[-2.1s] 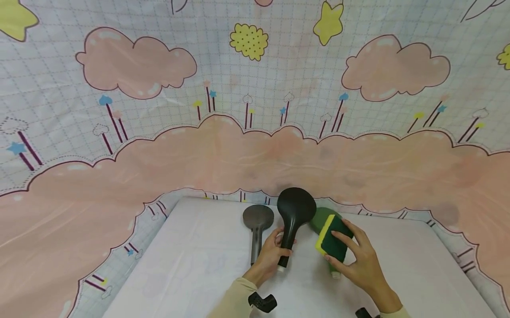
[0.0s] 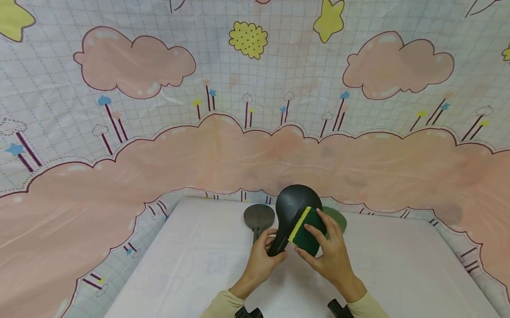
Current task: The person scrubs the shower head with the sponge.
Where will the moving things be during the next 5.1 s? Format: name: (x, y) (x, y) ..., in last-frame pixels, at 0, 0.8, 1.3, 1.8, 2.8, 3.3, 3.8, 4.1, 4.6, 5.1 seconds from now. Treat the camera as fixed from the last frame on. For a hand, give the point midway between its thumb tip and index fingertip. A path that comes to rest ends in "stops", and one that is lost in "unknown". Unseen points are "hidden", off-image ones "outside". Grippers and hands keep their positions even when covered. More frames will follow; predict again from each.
black shower head: (290, 218) (287, 219) (286, 218) (284, 225) (288, 224) (286, 233) stops
green and yellow sponge: (308, 231) (312, 233) (308, 239) (318, 228) (314, 232) (322, 225) (312, 231) (317, 223) stops
left hand: (278, 242) (272, 245) (271, 246) (268, 252) (271, 253) (268, 261) stops
right hand: (295, 238) (299, 239) (295, 246) (308, 233) (303, 239) (311, 231) (301, 237) (306, 230) stops

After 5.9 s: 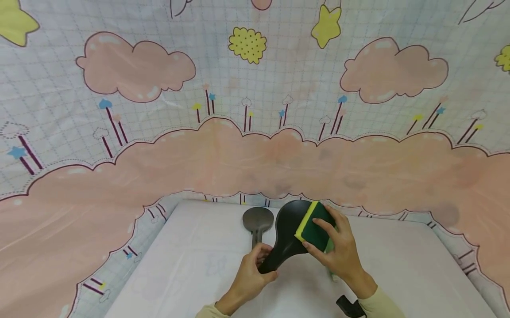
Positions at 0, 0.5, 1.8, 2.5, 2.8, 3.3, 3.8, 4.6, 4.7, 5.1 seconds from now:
black shower head: (288, 235) (289, 237) (295, 243) (295, 244) (295, 243) (296, 244) (292, 243) (296, 244) (296, 244) (292, 243)
green and yellow sponge: (315, 226) (317, 223) (326, 219) (323, 221) (324, 220) (323, 223) (315, 226) (323, 217) (323, 218) (313, 227)
left hand: (272, 262) (274, 262) (277, 260) (277, 258) (276, 256) (278, 257) (278, 254) (278, 258) (278, 258) (279, 252)
right hand: (304, 231) (305, 227) (316, 224) (313, 226) (314, 225) (312, 227) (303, 233) (313, 221) (312, 222) (302, 232)

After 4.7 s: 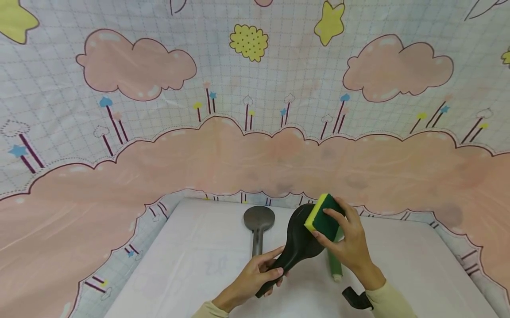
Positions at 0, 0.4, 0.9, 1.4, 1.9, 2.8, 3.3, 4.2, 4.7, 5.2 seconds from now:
black shower head: (297, 244) (293, 243) (298, 244) (294, 244) (290, 242) (292, 242) (290, 241) (292, 237) stops
green and yellow sponge: (324, 218) (315, 227) (323, 221) (316, 225) (311, 230) (318, 227) (315, 230) (322, 228) (322, 225) (318, 226)
right hand: (314, 222) (304, 232) (311, 224) (305, 230) (300, 238) (309, 231) (307, 240) (313, 237) (314, 235) (309, 236)

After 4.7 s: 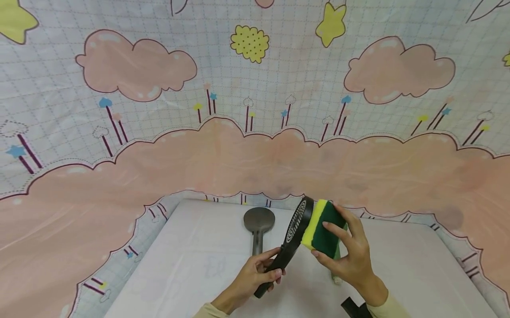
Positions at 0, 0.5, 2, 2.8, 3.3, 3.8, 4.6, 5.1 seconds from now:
black shower head: (292, 238) (291, 236) (292, 230) (291, 226) (292, 227) (289, 224) stops
green and yellow sponge: (323, 228) (319, 228) (312, 232) (306, 241) (313, 234) (313, 235) (305, 240) (308, 238)
left hand: (277, 257) (276, 251) (282, 244) (280, 242) (283, 248) (283, 248) (279, 240) (279, 241)
right hand: (314, 238) (309, 239) (301, 240) (294, 250) (301, 243) (302, 241) (294, 248) (296, 246)

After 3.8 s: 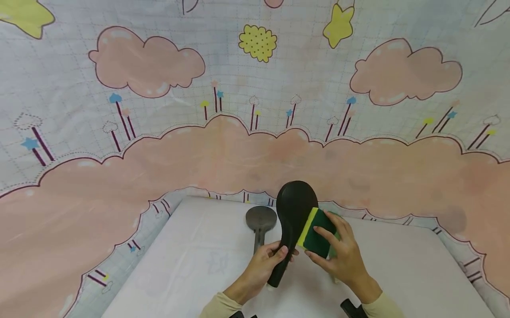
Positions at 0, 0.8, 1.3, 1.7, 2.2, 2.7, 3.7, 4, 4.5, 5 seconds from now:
green and yellow sponge: (316, 233) (308, 238) (311, 236) (306, 244) (297, 260) (305, 246) (302, 255) (301, 260) (303, 263) (303, 258)
left hand: (286, 246) (282, 238) (282, 239) (283, 237) (284, 234) (286, 239) (287, 238) (285, 239) (286, 240) (283, 235)
right hand: (305, 240) (297, 246) (299, 244) (294, 253) (285, 270) (294, 254) (291, 265) (290, 271) (291, 275) (291, 269)

